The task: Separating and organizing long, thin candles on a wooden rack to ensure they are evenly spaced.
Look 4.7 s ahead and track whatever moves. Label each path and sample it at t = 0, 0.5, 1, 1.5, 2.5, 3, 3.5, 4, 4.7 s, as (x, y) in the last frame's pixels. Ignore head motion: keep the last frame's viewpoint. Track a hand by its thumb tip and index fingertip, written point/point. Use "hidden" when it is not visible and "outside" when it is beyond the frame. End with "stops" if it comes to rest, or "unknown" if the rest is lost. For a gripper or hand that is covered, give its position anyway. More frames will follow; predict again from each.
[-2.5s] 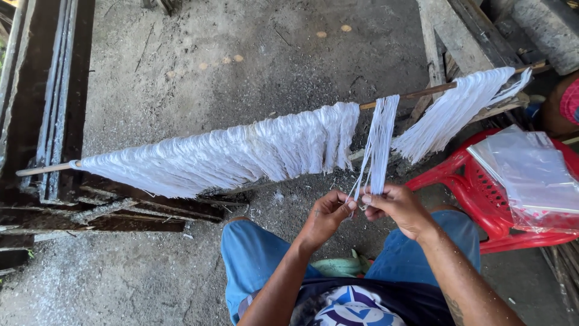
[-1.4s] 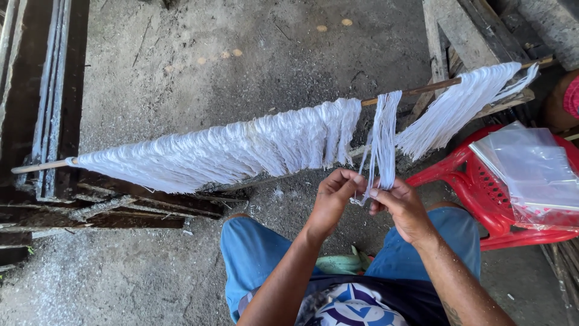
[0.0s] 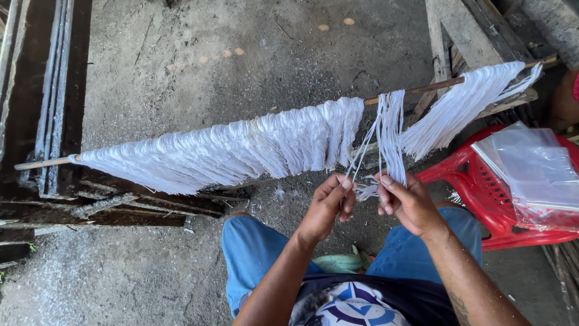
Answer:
bunch of white candle wicks: (389, 140) (386, 146) (464, 124) hidden hidden hidden hidden hidden hidden
bunch of white candle wicks: hidden hidden hidden (355, 128) (394, 127) (416, 137) (423, 146) (380, 149) (394, 143)
left hand: (349, 180)/(357, 187) (362, 209)/(368, 220) (363, 191)/(365, 188) (342, 122)/(346, 112) (347, 120)/(355, 103) (391, 170)/(396, 153) (356, 165)/(370, 148) (373, 165)/(377, 164) (371, 158)/(374, 160)
right hand: (383, 179)/(376, 179) (371, 184)/(362, 200) (460, 172)/(455, 171) (375, 142)/(370, 134) (382, 155)/(374, 158) (409, 185)/(401, 184) (408, 189)/(399, 194) (370, 198)/(359, 192) (397, 172)/(391, 171)

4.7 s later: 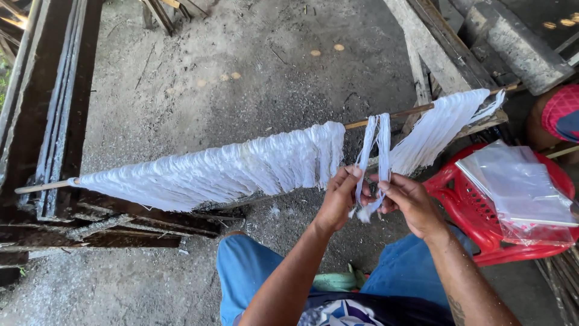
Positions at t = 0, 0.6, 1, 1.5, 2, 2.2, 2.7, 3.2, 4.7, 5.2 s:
bunch of white candle wicks: (375, 156) (374, 153) (372, 157) (373, 159) (373, 161) (369, 160) (363, 155) (369, 162) stops
left hand: (358, 171)/(361, 172) (340, 176)/(349, 173) (368, 188)/(359, 185) (383, 190)/(381, 189) (379, 189)/(374, 190) (365, 188)/(362, 186) (346, 180)/(351, 187) (370, 186)/(369, 184) (346, 191)/(346, 193) (358, 203)/(360, 203)
right hand: (382, 184)/(378, 183) (402, 170)/(395, 174) (382, 196)/(375, 203) (383, 193)/(383, 175) (380, 192)/(377, 187) (386, 194)/(384, 190) (420, 175)/(411, 178) (363, 222)/(355, 234) (398, 176)/(396, 186) (353, 185)/(354, 184)

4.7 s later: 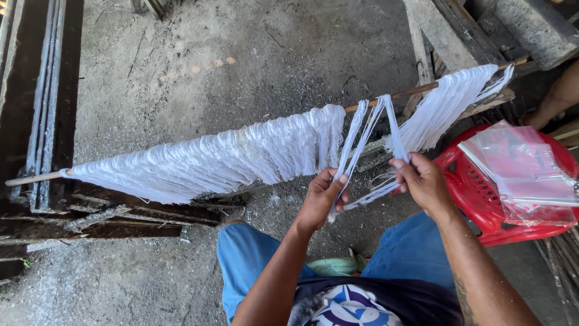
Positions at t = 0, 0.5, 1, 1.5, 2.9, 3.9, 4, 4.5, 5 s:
left hand: (345, 176)/(345, 179) (358, 188)/(360, 188) (328, 173)/(327, 173) (334, 185)/(335, 183) (346, 205)/(346, 207) (325, 182)/(331, 181) (327, 185)/(336, 185) (352, 182)/(348, 184) (352, 178)/(348, 176)
right hand: (398, 160)/(396, 170) (353, 170)/(353, 169) (378, 175)/(373, 171) (375, 170)/(363, 168) (379, 169)/(377, 164) (373, 179)/(367, 180) (372, 180)/(363, 183) (364, 184)/(366, 187) (365, 185)/(367, 185)

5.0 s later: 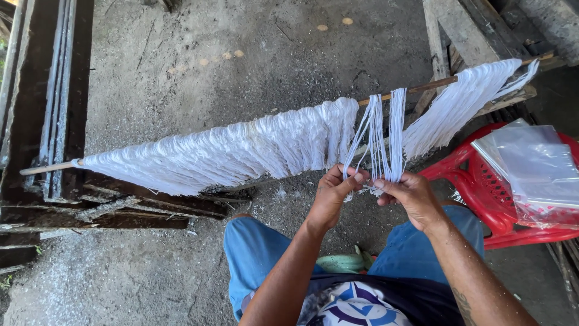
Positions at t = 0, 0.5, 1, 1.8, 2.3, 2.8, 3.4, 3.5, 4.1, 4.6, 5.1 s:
bunch of white candle wicks: (382, 140) (381, 139) (384, 138) (384, 141) (379, 147) (513, 103) hidden hidden hidden hidden hidden
bunch of white candle wicks: hidden hidden hidden hidden hidden hidden (341, 132) (342, 132) (377, 120) (390, 124) (402, 130)
left hand: (362, 175)/(358, 173) (363, 177)/(361, 177) (354, 176)/(350, 178) (360, 193)/(368, 201) (355, 219)/(362, 232) (353, 203)/(356, 197) (343, 112)/(339, 94) (346, 116)/(346, 95) (345, 116)/(345, 101) (346, 119)/(341, 100) (386, 168)/(382, 149)
right hand: (374, 183)/(376, 183) (379, 183)/(382, 182) (399, 179)/(393, 168) (395, 185)/(392, 185) (364, 188)/(362, 199) (531, 124)/(526, 120) (375, 194)/(395, 190) (362, 159)/(365, 157) (371, 109)/(375, 94) (380, 139)/(373, 144) (401, 161)/(394, 163)

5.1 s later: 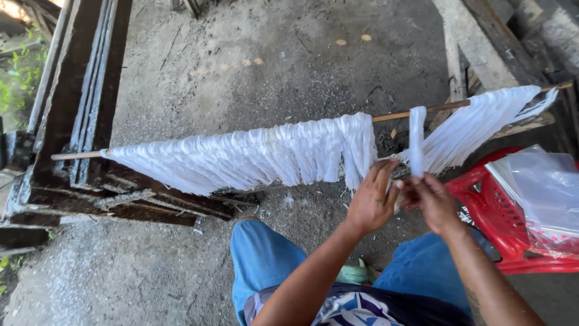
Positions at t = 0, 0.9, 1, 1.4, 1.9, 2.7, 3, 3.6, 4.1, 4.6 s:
bunch of white candle wicks: (417, 147) (408, 148) (409, 149) (408, 147) (406, 148) (401, 154) (403, 156) (407, 150) stops
left hand: (399, 182)/(397, 163) (411, 177)/(403, 166) (405, 174)/(399, 172) (381, 163)/(383, 163) (372, 171)/(379, 170) (406, 186)/(404, 185) (406, 194)/(399, 196) (417, 182)/(411, 184) (414, 182)/(409, 183) (396, 178)/(395, 179)
right hand: (414, 177)/(407, 179) (410, 179)/(407, 172) (413, 173)/(412, 163) (425, 175)/(421, 177) (446, 169)/(434, 178) (376, 238)/(376, 224) (411, 186)/(408, 181) (410, 194)/(411, 193) (411, 181)/(408, 178) (419, 181)/(414, 181)

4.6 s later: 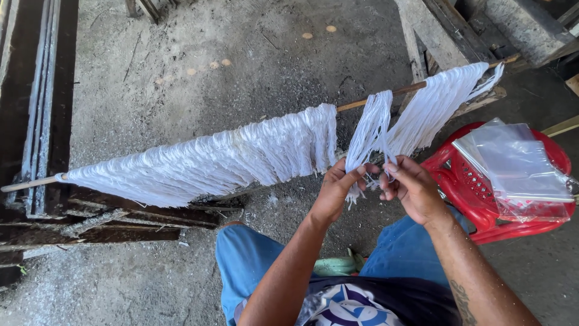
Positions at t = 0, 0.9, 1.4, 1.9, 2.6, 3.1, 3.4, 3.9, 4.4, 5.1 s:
left hand: (367, 167)/(366, 168) (373, 185)/(374, 189) (359, 170)/(359, 169) (344, 176)/(347, 180) (371, 167)/(369, 167) (339, 154)/(341, 157) (373, 174)/(369, 168) (353, 168)/(356, 169) (360, 178)/(359, 173) (357, 184)/(349, 178)
right hand: (390, 166)/(385, 167) (384, 201)/(379, 190) (377, 170)/(375, 169) (400, 158)/(398, 159) (369, 165)/(369, 165) (394, 161)/(391, 159) (384, 167)/(384, 165) (393, 165)/(389, 166) (389, 167)/(389, 171) (376, 178)/(376, 178)

